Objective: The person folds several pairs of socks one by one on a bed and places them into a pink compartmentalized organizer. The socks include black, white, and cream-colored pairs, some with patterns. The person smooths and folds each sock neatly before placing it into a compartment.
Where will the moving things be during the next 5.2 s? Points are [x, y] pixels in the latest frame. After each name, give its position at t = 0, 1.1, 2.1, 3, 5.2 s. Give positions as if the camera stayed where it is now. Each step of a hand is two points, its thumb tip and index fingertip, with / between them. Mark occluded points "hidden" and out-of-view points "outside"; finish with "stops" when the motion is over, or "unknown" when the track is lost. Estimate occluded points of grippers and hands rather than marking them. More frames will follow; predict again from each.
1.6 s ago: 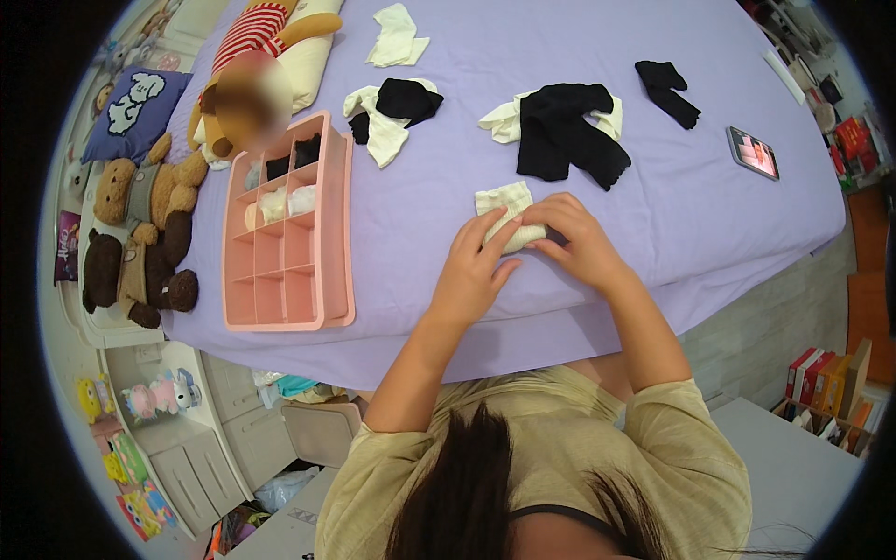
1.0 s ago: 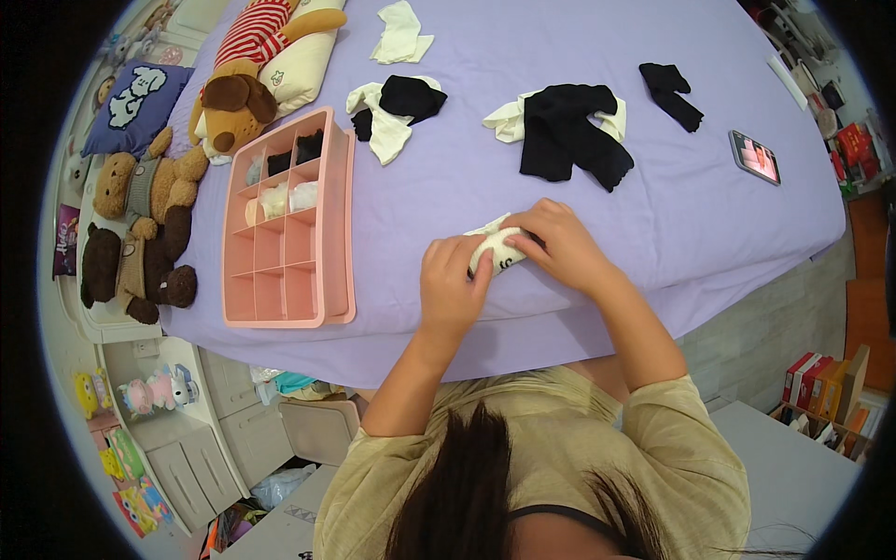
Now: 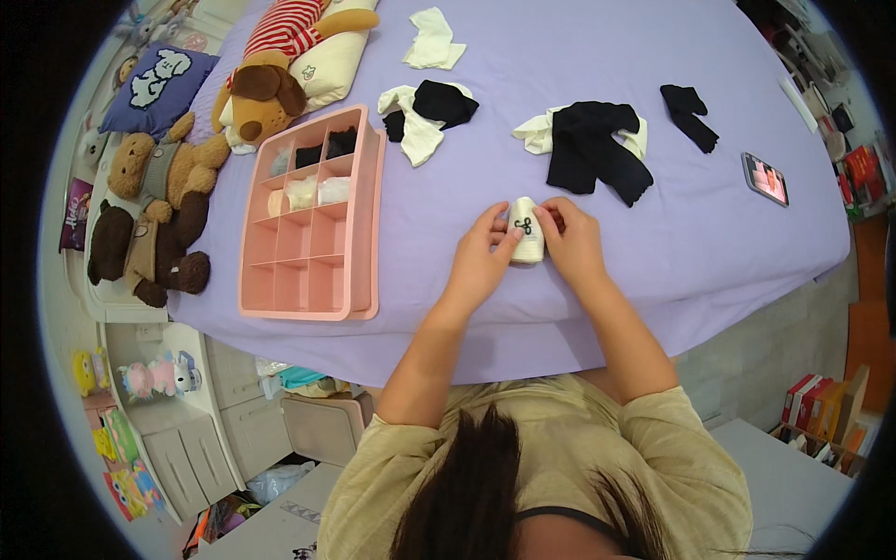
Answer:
cream sock pair with black bow pattern: [525, 230] [528, 228] [243, 216] [270, 239] [268, 240]
left hand: [514, 231]/[507, 205] [511, 221]/[513, 211] [242, 224]/[242, 210] [267, 245]/[266, 239] [514, 203]/[525, 191]
right hand: [533, 217]/[542, 206] [544, 231]/[540, 205] [272, 222]/[269, 197] [290, 235]/[284, 223] [576, 223]/[568, 211]

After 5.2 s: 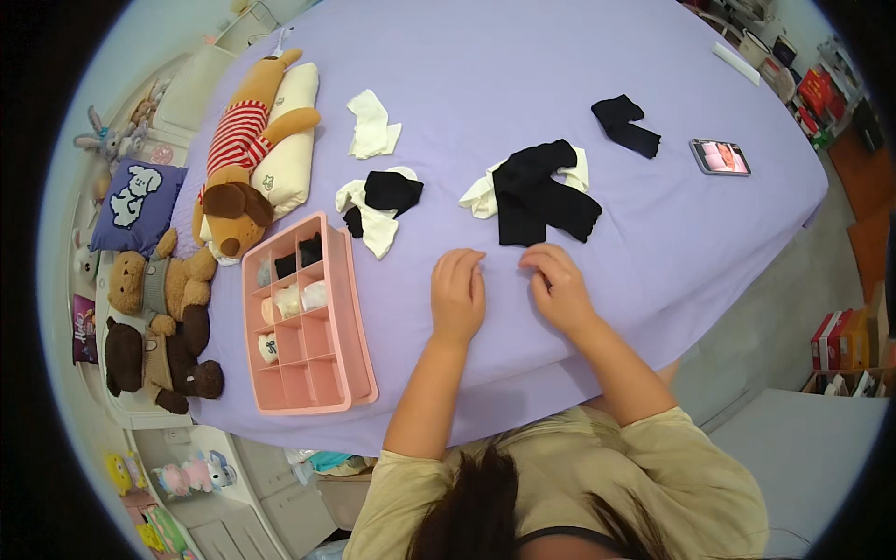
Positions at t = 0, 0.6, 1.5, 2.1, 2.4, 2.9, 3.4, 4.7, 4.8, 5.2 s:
black sock with frilled cuff: [557, 203] [545, 220] [502, 327] [490, 320] [495, 322] [495, 318] [499, 326] stops
black sock: [515, 200] [515, 200] [515, 200] [515, 200] [515, 200] [515, 200] [515, 200] [537, 209] [527, 230] [510, 265]
plain cream sock: [577, 172] [571, 221] [565, 233] stops
left hand: [477, 271]/[483, 258] [490, 277]/[487, 256] [472, 364]/[463, 336] [415, 338]/[404, 318] [412, 324]/[402, 311] [500, 332]/[482, 296] [440, 340]/[408, 309] [454, 331]/[406, 301] [485, 324]/[437, 283] [496, 303]/[482, 262]
right hand: [539, 273]/[528, 264] [570, 263]/[570, 249] [516, 279]/[497, 279] [584, 247]/[580, 242] [591, 268]/[594, 263] [511, 334]/[510, 292] [585, 281]/[587, 254] [557, 187]/[557, 193] [544, 216]/[544, 222] [517, 305]/[517, 279]

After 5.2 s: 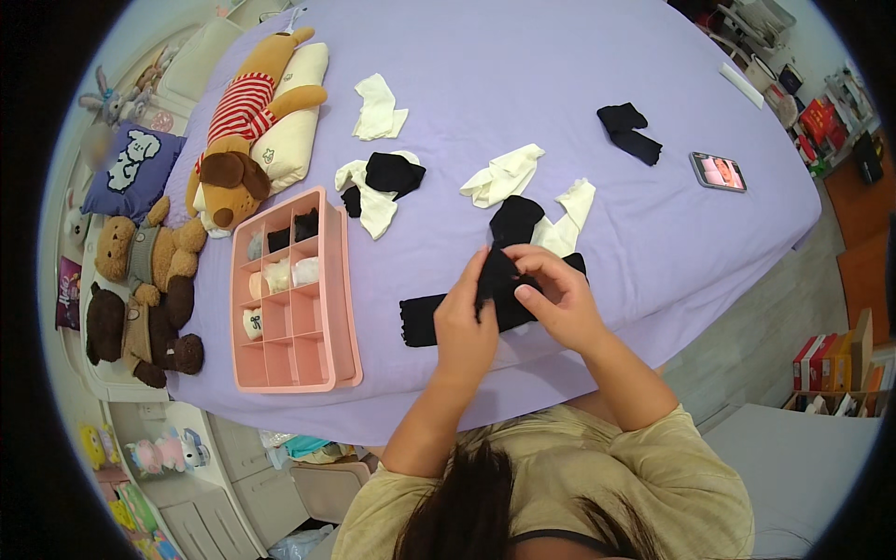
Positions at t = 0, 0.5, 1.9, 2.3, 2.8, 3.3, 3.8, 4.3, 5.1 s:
black sock: [507, 252] [486, 285] [492, 302] [491, 302] [493, 301] [492, 305] [497, 239] [457, 172] [457, 172]
black sock with frilled cuff: [624, 132] [624, 132] [624, 132] [624, 132] [624, 132] [624, 132] [632, 132] [632, 137] [596, 291]
left hand: [489, 290]/[478, 247] [424, 288]/[456, 270] [413, 319]/[401, 317] [446, 322]/[431, 298] [449, 327]/[434, 302] [410, 324]/[403, 315] [423, 155]/[420, 155] [509, 269]/[486, 227] [553, 320]/[554, 302]
right hand: [511, 293]/[513, 267] [508, 307]/[503, 273] [565, 268]/[576, 267] [534, 298]/[539, 277] [545, 304]/[552, 281] [571, 281]/[578, 276] [642, 161]/[654, 158] [641, 164]/[649, 156] [610, 300]/[569, 259]

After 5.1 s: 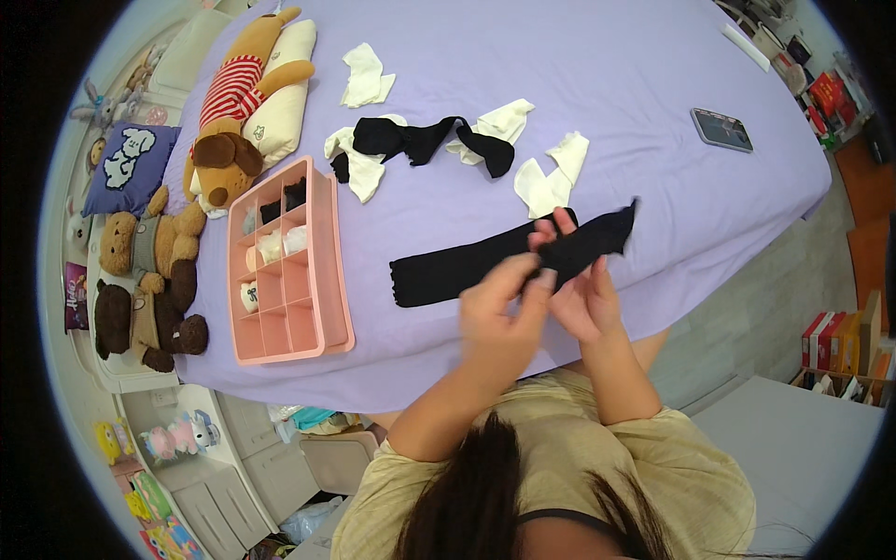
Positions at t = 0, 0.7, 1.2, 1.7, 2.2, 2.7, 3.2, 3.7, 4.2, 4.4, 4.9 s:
black sock with frilled cuff: [476, 263] hidden hidden hidden hidden hidden [476, 263] [470, 263] [460, 258] stops
black sock with frilled cuff: [585, 245] [484, 260] [485, 260] [485, 263] [483, 259] [484, 259] [479, 259] [471, 260] [463, 254] stops
left hand: [538, 276]/[539, 256] [400, 277]/[398, 280] [401, 280]/[393, 280] [402, 274]/[393, 277] [403, 276]/[387, 258] [445, 282]/[424, 246] [393, 263]/[370, 236] [458, 254]/[456, 221] [495, 346]/[495, 324] [488, 332]/[485, 314] [480, 314]/[460, 286]
right hand: [603, 255]/[560, 213] [567, 226]/[579, 209] [577, 216]/[587, 204] [568, 228]/[577, 228] [570, 235]/[574, 217] [533, 268]/[547, 221] [562, 251]/[574, 211] [512, 355]/[503, 319] [518, 337]/[505, 320] [517, 330]/[510, 310] [513, 317]/[496, 302]

